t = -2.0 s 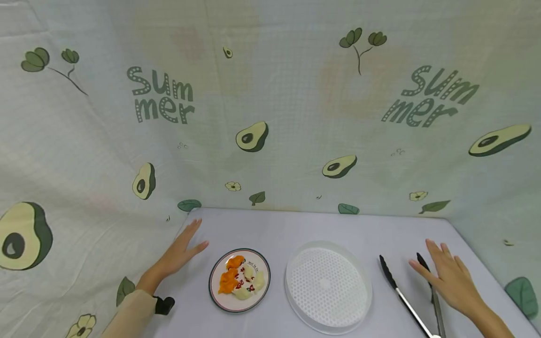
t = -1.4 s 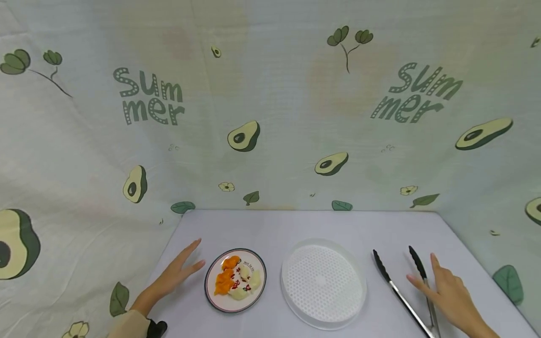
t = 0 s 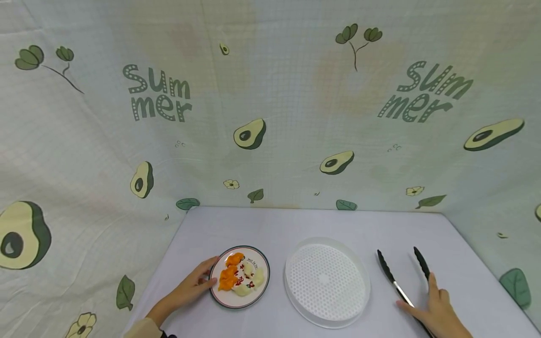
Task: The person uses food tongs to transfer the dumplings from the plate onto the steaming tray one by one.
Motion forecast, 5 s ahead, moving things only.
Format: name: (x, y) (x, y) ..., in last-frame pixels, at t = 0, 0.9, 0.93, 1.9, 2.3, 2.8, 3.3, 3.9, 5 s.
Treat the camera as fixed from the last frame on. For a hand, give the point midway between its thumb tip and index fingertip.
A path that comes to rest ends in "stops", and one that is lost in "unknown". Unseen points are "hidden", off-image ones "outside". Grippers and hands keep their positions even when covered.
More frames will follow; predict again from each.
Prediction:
metal tongs with black tips: (419, 299) (419, 297) (419, 297) (390, 276) (349, 276) (308, 294) (294, 301) (285, 304) (281, 307)
right hand: (426, 293) (427, 293) (427, 293) (393, 271) (350, 273) (307, 292) (291, 301) (282, 303) (280, 307)

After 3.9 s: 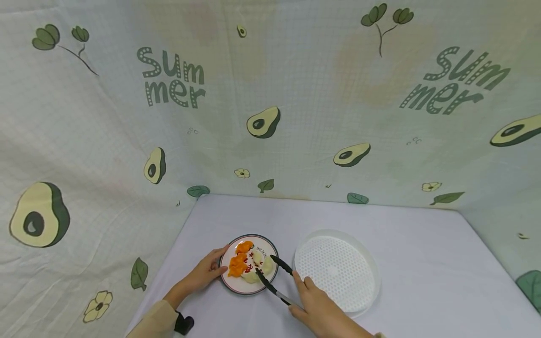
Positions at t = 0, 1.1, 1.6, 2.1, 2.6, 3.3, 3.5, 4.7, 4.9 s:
metal tongs with black tips: (295, 295) (291, 297) (292, 295) (298, 287) (329, 277) (350, 276) (351, 276) (348, 275) (337, 279)
cream-colored dumpling: (267, 266) (267, 266) (266, 265) (269, 257) (299, 243) (323, 243) stops
right hand: (291, 294) (289, 298) (289, 296) (294, 289) (325, 278) (347, 274) (347, 273) (343, 274) (334, 278)

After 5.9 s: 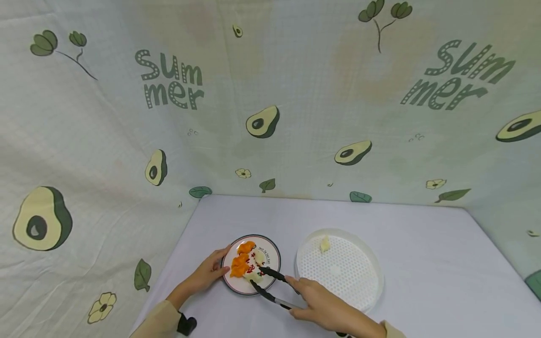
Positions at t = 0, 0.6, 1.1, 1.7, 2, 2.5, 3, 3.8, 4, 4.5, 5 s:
metal tongs with black tips: (297, 298) (291, 297) (290, 297) (298, 293) (308, 291) (332, 286) (349, 285) (349, 285) (349, 285) (349, 281) (336, 279)
cream-colored dumpling: (253, 277) (253, 277) (254, 277) (259, 269) (268, 262) (292, 253) (312, 254) stops
right hand: (288, 299) (281, 299) (280, 299) (288, 293) (298, 289) (325, 283) (343, 283) (344, 284) (344, 283) (345, 279) (331, 275)

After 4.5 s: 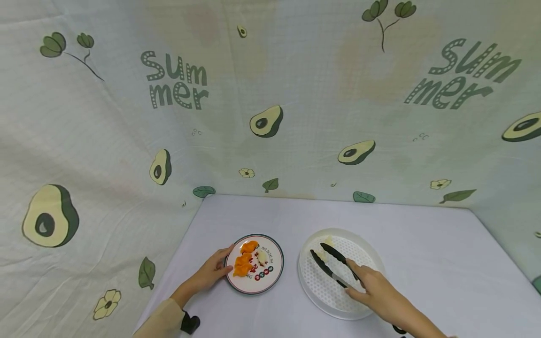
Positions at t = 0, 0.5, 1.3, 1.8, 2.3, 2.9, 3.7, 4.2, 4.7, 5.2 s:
metal tongs with black tips: (353, 281) (339, 278) (303, 281) (289, 286) (285, 286) (284, 285) (294, 285) (318, 289) (341, 294) (355, 303)
cream-colored dumpling: (262, 256) (262, 256) (262, 256) (262, 256) (262, 256) (262, 256) (265, 254) (282, 252) (303, 255) (316, 267)
right hand: (348, 279) (334, 275) (297, 278) (283, 285) (281, 285) (281, 285) (288, 283) (311, 287) (337, 294) (350, 303)

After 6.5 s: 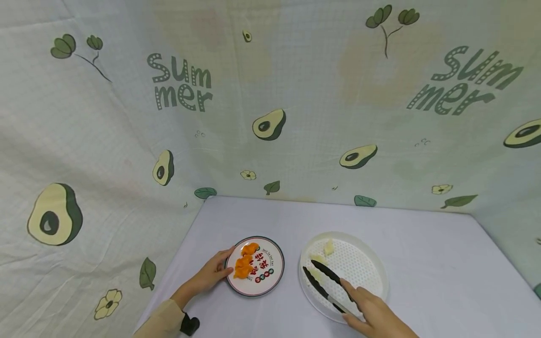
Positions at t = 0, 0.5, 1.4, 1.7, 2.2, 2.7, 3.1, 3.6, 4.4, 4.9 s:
metal tongs with black tips: (348, 303) (318, 297) (286, 287) (286, 287) (285, 288) (285, 288) (288, 289) (297, 290) (333, 280) (366, 279)
orange dumpling: (243, 273) (243, 273) (243, 273) (243, 273) (242, 272) (243, 272) (246, 272) (254, 268) (291, 246) (324, 243)
right hand: (344, 302) (309, 293) (276, 287) (274, 289) (274, 291) (274, 292) (277, 292) (286, 290) (327, 277) (360, 276)

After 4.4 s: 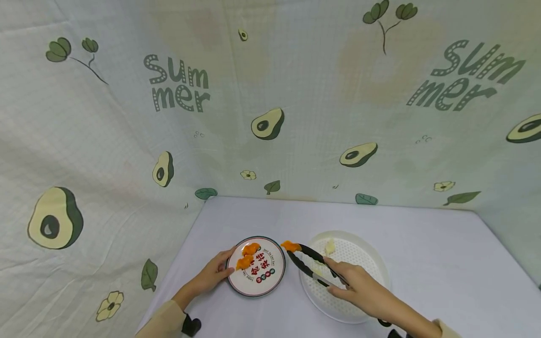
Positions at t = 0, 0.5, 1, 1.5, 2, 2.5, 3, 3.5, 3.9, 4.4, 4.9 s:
metal tongs with black tips: (333, 280) (367, 279) (382, 283) (383, 283) (385, 282) (368, 271) (331, 266) (305, 263) (294, 263) (285, 266) (285, 266)
orange dumpling: (291, 246) (324, 243) (343, 247) stops
right hand: (327, 277) (360, 276) (379, 281) (381, 281) (382, 281) (362, 268) (323, 265) (297, 263) (284, 265) (277, 268) (276, 268)

